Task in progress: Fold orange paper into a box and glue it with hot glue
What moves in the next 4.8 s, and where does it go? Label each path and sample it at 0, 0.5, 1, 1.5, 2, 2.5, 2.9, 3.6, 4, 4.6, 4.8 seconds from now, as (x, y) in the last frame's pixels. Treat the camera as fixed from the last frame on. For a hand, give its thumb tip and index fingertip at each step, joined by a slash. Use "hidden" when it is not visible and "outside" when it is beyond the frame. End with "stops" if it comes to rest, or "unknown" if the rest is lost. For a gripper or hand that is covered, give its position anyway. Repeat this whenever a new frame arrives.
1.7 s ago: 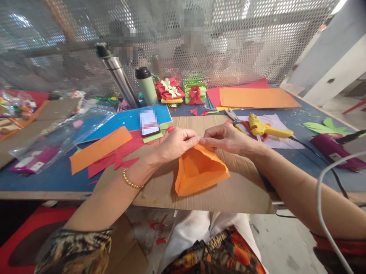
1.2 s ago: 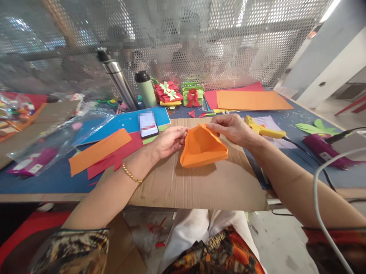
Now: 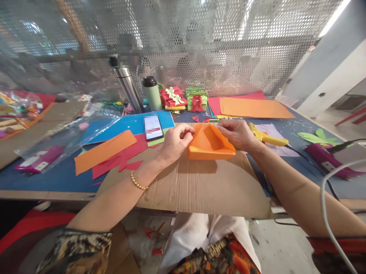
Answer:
orange folded paper box: (210, 142) (206, 145) (203, 143) (204, 143) (208, 145) (194, 163) stops
left hand: (190, 134)/(193, 135) (193, 133)/(192, 123) (193, 130)/(192, 118) (193, 133)/(191, 125) (191, 132)/(191, 136) (203, 140)/(201, 144) (199, 141)/(197, 146) (201, 142)/(199, 148) stops
right hand: (212, 127)/(220, 136) (212, 130)/(217, 137) (215, 131)/(216, 132) (214, 133)/(217, 134) (213, 134)/(217, 135) (207, 146)/(208, 147) (206, 148)/(204, 145) (206, 142)/(208, 148) stops

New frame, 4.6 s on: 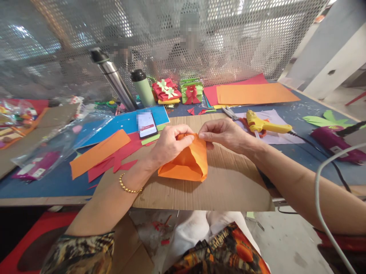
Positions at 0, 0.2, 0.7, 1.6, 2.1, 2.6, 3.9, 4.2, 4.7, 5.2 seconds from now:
right hand: (196, 137)/(202, 143) (195, 136)/(203, 143) (193, 136)/(204, 142) (196, 136)/(203, 143) (197, 137)/(205, 144) stops

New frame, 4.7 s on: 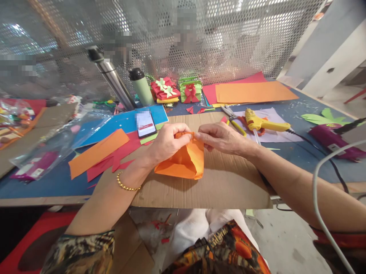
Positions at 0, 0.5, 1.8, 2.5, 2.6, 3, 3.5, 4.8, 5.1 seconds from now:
orange folded paper box: (183, 159) (183, 158) (183, 156) (188, 148) (187, 148) (189, 152) (195, 156) (191, 150) (187, 150)
left hand: (192, 136)/(188, 143) (193, 136)/(189, 142) (195, 125)/(190, 135) (184, 138)/(183, 136) (184, 138)/(184, 136) (185, 140)/(189, 137) (184, 148)/(189, 142) (181, 136)/(186, 132) (183, 135)/(184, 131)
right hand: (193, 134)/(208, 145) (194, 135)/(206, 144) (193, 138)/(203, 143) (197, 134)/(205, 140) (197, 135)/(206, 141) (191, 136)/(209, 143) (197, 141)/(204, 144) (200, 135)/(206, 139) (199, 134)/(205, 138)

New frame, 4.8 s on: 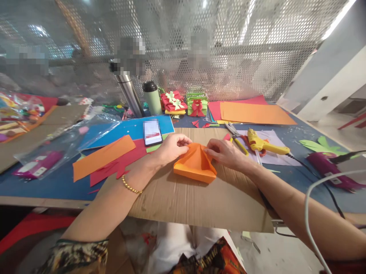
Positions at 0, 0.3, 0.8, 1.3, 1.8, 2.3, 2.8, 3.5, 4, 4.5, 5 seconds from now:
orange folded paper box: (196, 164) (191, 163) (195, 161) (203, 167) (207, 163) (209, 165) (208, 170) (208, 173) (206, 173) (204, 172) (202, 169)
left hand: (187, 149)/(192, 145) (189, 148)/(190, 145) (190, 146)/(192, 140) (195, 147)/(199, 139) (198, 144)/(194, 150) (204, 150)/(199, 152) (204, 150)/(199, 154) (208, 153)/(201, 156) (205, 150)/(198, 154) stops
right hand: (205, 150)/(210, 154) (204, 149)/(209, 153) (202, 147)/(204, 150) (208, 140)/(203, 137) (211, 146)/(203, 136) (207, 143)/(206, 145) (209, 148)/(206, 148) (206, 149)/(207, 146) (203, 151)/(210, 149) (214, 145)/(207, 149) (214, 147)/(206, 150)

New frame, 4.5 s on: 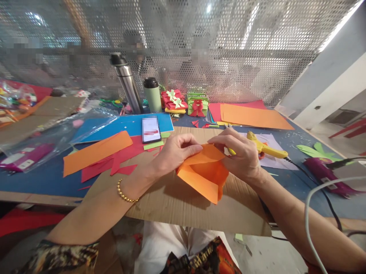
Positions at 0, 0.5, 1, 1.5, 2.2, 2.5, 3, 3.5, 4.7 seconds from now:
orange folded paper box: (204, 172) (202, 168) (202, 169) (205, 167) (207, 170) (207, 166) (210, 172) (209, 173) (207, 164)
left hand: (206, 148)/(197, 153) (207, 147)/(200, 151) (206, 148)/(208, 147) (208, 147)/(208, 146) (206, 149)/(203, 151) (203, 145)/(201, 147) (207, 147)/(203, 152) (205, 147)/(198, 155) (205, 143)/(199, 149)
right hand: (215, 144)/(208, 148) (216, 146)/(207, 149) (215, 147)/(204, 148) (215, 149)/(205, 148) (210, 148)/(214, 151) (217, 138)/(214, 139) (206, 144)/(209, 152) (210, 139)/(212, 154) (230, 117)/(215, 134)

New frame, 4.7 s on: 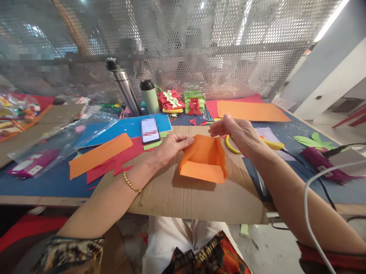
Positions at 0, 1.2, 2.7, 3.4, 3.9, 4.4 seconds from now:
orange folded paper box: (204, 159) (192, 164) (194, 168) (199, 171) stops
right hand: (221, 113)/(210, 131) (199, 149)/(196, 140) (201, 141)/(195, 138) (205, 142)/(200, 137) (204, 154)/(202, 150) (208, 148)/(207, 150)

